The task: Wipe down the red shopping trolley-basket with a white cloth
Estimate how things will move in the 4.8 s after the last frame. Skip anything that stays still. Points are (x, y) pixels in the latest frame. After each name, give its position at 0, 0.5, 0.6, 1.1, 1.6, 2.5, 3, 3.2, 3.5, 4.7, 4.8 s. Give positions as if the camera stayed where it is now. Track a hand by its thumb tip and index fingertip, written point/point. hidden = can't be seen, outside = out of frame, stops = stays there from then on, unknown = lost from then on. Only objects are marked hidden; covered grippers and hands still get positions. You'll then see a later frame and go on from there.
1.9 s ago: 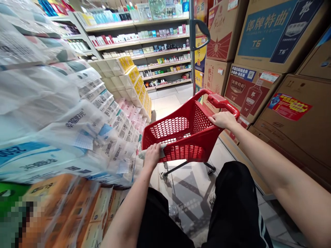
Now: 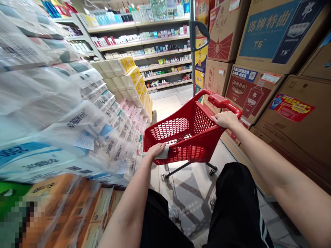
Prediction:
white cloth: (162, 152) (170, 147) (177, 145) (173, 144) (172, 144) (182, 140) (161, 146) (159, 147) (160, 148) (197, 146) (195, 143)
left hand: (166, 142)/(165, 149) (185, 139)/(183, 142) (194, 138)/(191, 139) (186, 144)/(185, 138) (188, 146)/(185, 136) (193, 136)/(194, 134) (169, 144)/(171, 141) (168, 145)/(169, 141) (169, 145)/(171, 141) (200, 144)/(201, 143) (196, 141)/(198, 140)
right hand: (211, 117)/(217, 120) (212, 117)/(216, 120) (212, 117)/(216, 120) (202, 126)/(208, 128) (200, 125)/(205, 128) (197, 125)/(202, 129) stops

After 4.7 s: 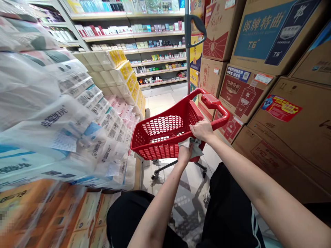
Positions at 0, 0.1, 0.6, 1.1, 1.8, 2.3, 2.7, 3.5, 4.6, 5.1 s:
white cloth: (191, 146) (190, 143) (185, 134) (196, 130) (202, 130) (200, 130) (216, 117) (204, 142) (208, 134) (207, 135)
left hand: (194, 144)/(196, 143) (191, 141)/(193, 140) (180, 125)/(184, 124) (162, 144)/(162, 144) (165, 145)/(164, 146) (170, 144)/(168, 145) stops
right hand: (191, 126)/(195, 130) (191, 126)/(195, 130) (186, 133)/(184, 121) (202, 125)/(197, 117) (208, 127)/(207, 124) (202, 132)/(202, 127) (222, 117)/(221, 112) (208, 145)/(206, 141) (209, 135)/(206, 132) (206, 136)/(205, 134)

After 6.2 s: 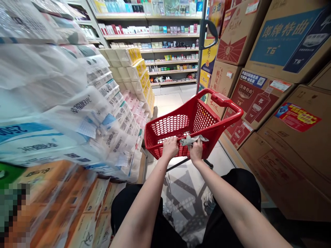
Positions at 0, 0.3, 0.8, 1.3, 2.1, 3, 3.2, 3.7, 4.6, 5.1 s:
red shopping trolley-basket: (189, 128) (188, 128) (189, 131) (189, 128) (189, 128) (192, 125) (193, 125) (194, 126) (197, 129) (196, 130)
white cloth: (191, 141) (190, 142) (204, 128) (198, 129) (201, 128) (218, 120) (213, 127) (187, 144) (196, 138) (213, 130)
left hand: (176, 144)/(178, 141) (175, 145)/(178, 140) (176, 146)/(178, 138) (160, 147)/(159, 147) (160, 146)/(160, 147) (175, 147)/(176, 148) (177, 146)/(178, 147) (177, 149)/(179, 148) (178, 154)/(180, 153) (176, 157)/(179, 152)
right hand: (191, 143)/(191, 140) (193, 144)/(190, 140) (206, 130)/(205, 126) (196, 130)/(196, 126) (206, 129)/(201, 125) (218, 127)/(214, 121) (214, 129)/(212, 126) (187, 147)/(187, 142) (194, 138)/(194, 136) (213, 127)/(213, 127)

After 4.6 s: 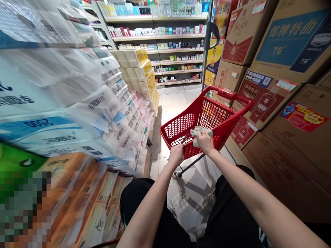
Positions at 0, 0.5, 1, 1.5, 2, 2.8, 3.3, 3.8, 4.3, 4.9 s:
white cloth: (201, 135) (217, 128) (205, 136) (203, 138) (203, 135) (185, 153) (198, 146) (206, 144) (198, 154) (198, 155)
left hand: (183, 151)/(184, 150) (181, 153)/(184, 148) (176, 154)/(176, 153) (183, 157)/(181, 156) (184, 154)/(183, 152) (177, 155)/(180, 153) (179, 155)/(179, 154) stops
right hand: (199, 135)/(198, 133) (217, 125)/(218, 125) (202, 134)/(203, 133) (201, 135)/(202, 135) (201, 139)/(198, 135) (188, 155)/(183, 153) (201, 147)/(196, 143) (209, 141)/(207, 138) (201, 147)/(201, 145) (199, 148)/(199, 147)

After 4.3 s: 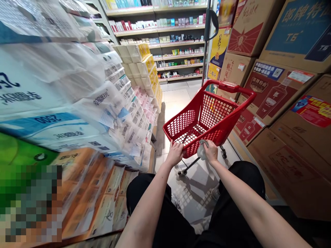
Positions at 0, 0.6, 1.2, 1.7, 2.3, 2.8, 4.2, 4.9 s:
white cloth: (202, 149) (202, 150) (199, 153) (203, 149) (204, 152) (203, 140) (211, 144) (207, 146)
left hand: (184, 152)/(184, 150) (184, 152)/(184, 150) (185, 152)/(185, 151) (185, 152)/(184, 150) (184, 151)/(184, 149) (184, 151)/(185, 150) (188, 151)/(187, 148) (191, 150)/(190, 149)
right hand: (205, 143)/(205, 141) (203, 143)/(203, 142) (202, 143)/(201, 142) (207, 141)/(205, 140) (201, 144)/(199, 143) (205, 138)/(202, 132) (214, 142)/(209, 136) (212, 138)/(208, 133)

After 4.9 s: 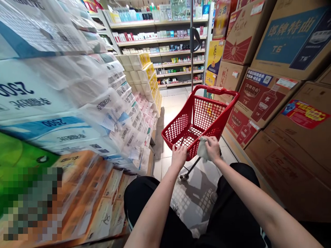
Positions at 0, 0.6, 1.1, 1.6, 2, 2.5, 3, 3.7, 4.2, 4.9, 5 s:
red shopping trolley-basket: (195, 125) (196, 126) (195, 127) (191, 125) (189, 126) (189, 124) (189, 121) (187, 121) stops
white cloth: (203, 148) (196, 151) (212, 124) (205, 138) (202, 140) (203, 152) (205, 154) (199, 155) (200, 159) (200, 158) (205, 153)
left hand: (188, 152)/(187, 151) (193, 157)/(194, 157) (189, 159)/(186, 158) (191, 154)/(188, 153) (190, 153)/(188, 154) (191, 151)/(189, 151) (190, 149)/(188, 150) (190, 147)/(188, 149) (189, 148)/(188, 148) (194, 153)/(198, 146) (193, 153)/(197, 145)
right hand: (207, 140)/(204, 136) (199, 147)/(194, 143) (213, 124)/(210, 123) (207, 138)/(205, 133) (205, 141)/(204, 135) (207, 151)/(207, 143) (211, 151)/(210, 148) (206, 150)/(205, 147) (204, 153)/(203, 151) (206, 149)/(204, 146) (212, 146)/(211, 144)

